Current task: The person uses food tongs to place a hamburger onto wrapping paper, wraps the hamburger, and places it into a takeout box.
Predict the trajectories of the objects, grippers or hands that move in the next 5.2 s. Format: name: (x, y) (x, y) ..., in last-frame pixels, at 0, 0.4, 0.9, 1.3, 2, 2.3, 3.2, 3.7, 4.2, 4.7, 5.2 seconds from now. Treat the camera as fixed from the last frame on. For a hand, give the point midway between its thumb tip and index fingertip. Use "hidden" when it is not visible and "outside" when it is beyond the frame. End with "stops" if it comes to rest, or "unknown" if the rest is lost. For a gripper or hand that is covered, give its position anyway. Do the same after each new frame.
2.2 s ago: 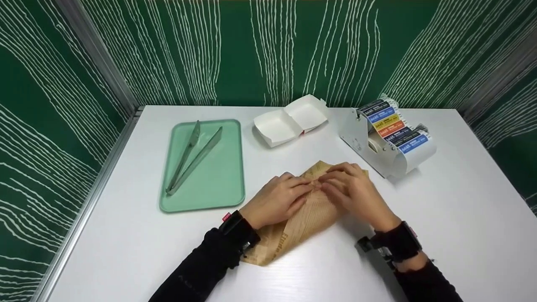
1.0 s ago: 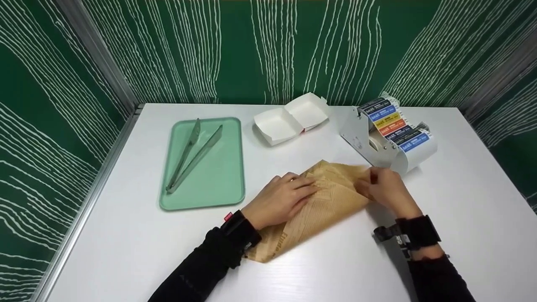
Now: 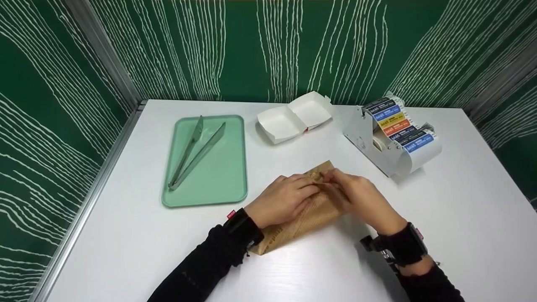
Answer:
hamburger in brown printed wrapping paper: (314, 205) (314, 205) (314, 204) (316, 204) (315, 205) (316, 205) (311, 211) (312, 212) stops
left hand: (328, 194) (329, 192) (328, 191) (328, 193) (326, 194) (326, 194) (325, 193) (312, 166) (308, 172) (304, 170) (308, 173)
right hand: (336, 182) (335, 187) (357, 184) (370, 196) (377, 199) (375, 206) (332, 178) (327, 184) (325, 190) (330, 196) (327, 197)

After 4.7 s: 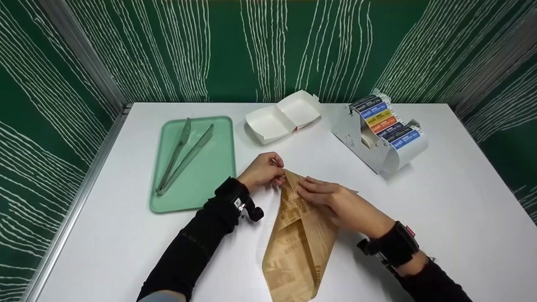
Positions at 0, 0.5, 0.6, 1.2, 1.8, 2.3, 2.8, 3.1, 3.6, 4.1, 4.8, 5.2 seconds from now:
hamburger in brown printed wrapping paper: (304, 216) (303, 216) (303, 216) (300, 215) (296, 202) (296, 203) (296, 203) (299, 201) (302, 199) (305, 196) (308, 194) (313, 195)
left hand: (293, 170) (297, 173) (297, 173) (291, 172) (273, 200) (257, 226) (270, 216) (285, 201) (309, 186) (312, 181) (318, 178) (319, 176)
right hand: (319, 195) (317, 196) (316, 198) (314, 195) (322, 178) (322, 178) (322, 179) (321, 180) (321, 181) (324, 179) (324, 210) (324, 224)

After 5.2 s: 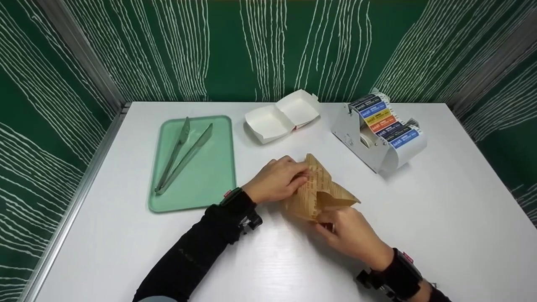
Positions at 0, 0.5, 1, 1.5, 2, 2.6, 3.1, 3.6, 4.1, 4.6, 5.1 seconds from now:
left hand: (319, 175) (320, 176) (322, 174) (321, 173) (294, 180) (282, 180) (278, 179) (280, 184) (277, 186) (274, 190) (303, 186)
right hand: (324, 223) (332, 212) (322, 193) (321, 192) (320, 191) (321, 190) (320, 193) (319, 196) (319, 189) stops

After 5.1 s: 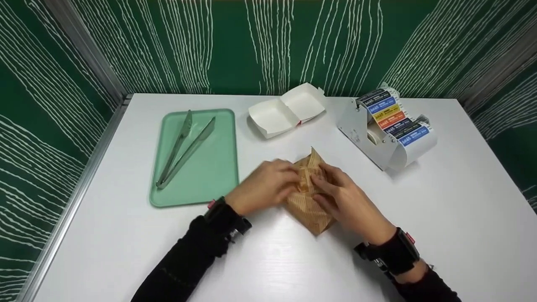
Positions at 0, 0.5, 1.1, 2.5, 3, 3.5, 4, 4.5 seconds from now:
left hand: (308, 183) (318, 184) (321, 181) stops
right hand: (324, 185) (326, 182) (328, 182) (411, 143) (412, 142) (409, 141) (411, 139) (428, 133)

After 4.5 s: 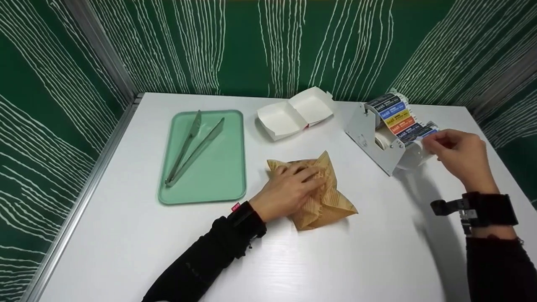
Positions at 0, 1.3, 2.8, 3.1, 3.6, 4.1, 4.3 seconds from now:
blue label sticker: (428, 135) (520, 117) (329, 167) (328, 168) (328, 170) (324, 173) (323, 174)
right hand: (436, 140) outside (338, 171) (335, 172) (332, 180) (332, 182) (333, 178)

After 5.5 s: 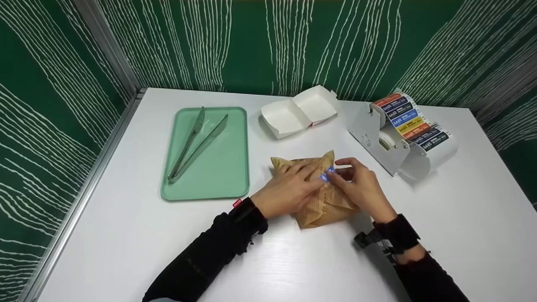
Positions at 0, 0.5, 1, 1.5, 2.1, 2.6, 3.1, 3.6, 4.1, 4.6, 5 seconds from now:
hamburger in brown printed wrapping paper: (322, 193) (325, 192) (331, 181) (338, 180) (346, 180) (350, 181) (359, 182) (358, 182) (359, 180) stops
white clamshell takeout box: (299, 112) (299, 112) (299, 112) (299, 112) (301, 114) (291, 127) (291, 151) (292, 155) (295, 161) stops
blue label sticker: (328, 174) (329, 171) (340, 173) (354, 166) (362, 167) (367, 172) (378, 174) (376, 175) hidden hidden hidden
left hand: (331, 186) (333, 185) (339, 182) (297, 149) (288, 146) (309, 165) (321, 198) (306, 197) (305, 204) (309, 208) (309, 209)
right hand: (342, 167) (348, 164) (342, 175) (356, 174) (363, 177) (364, 179) (375, 182) (374, 183) (375, 182) (374, 182) (381, 182)

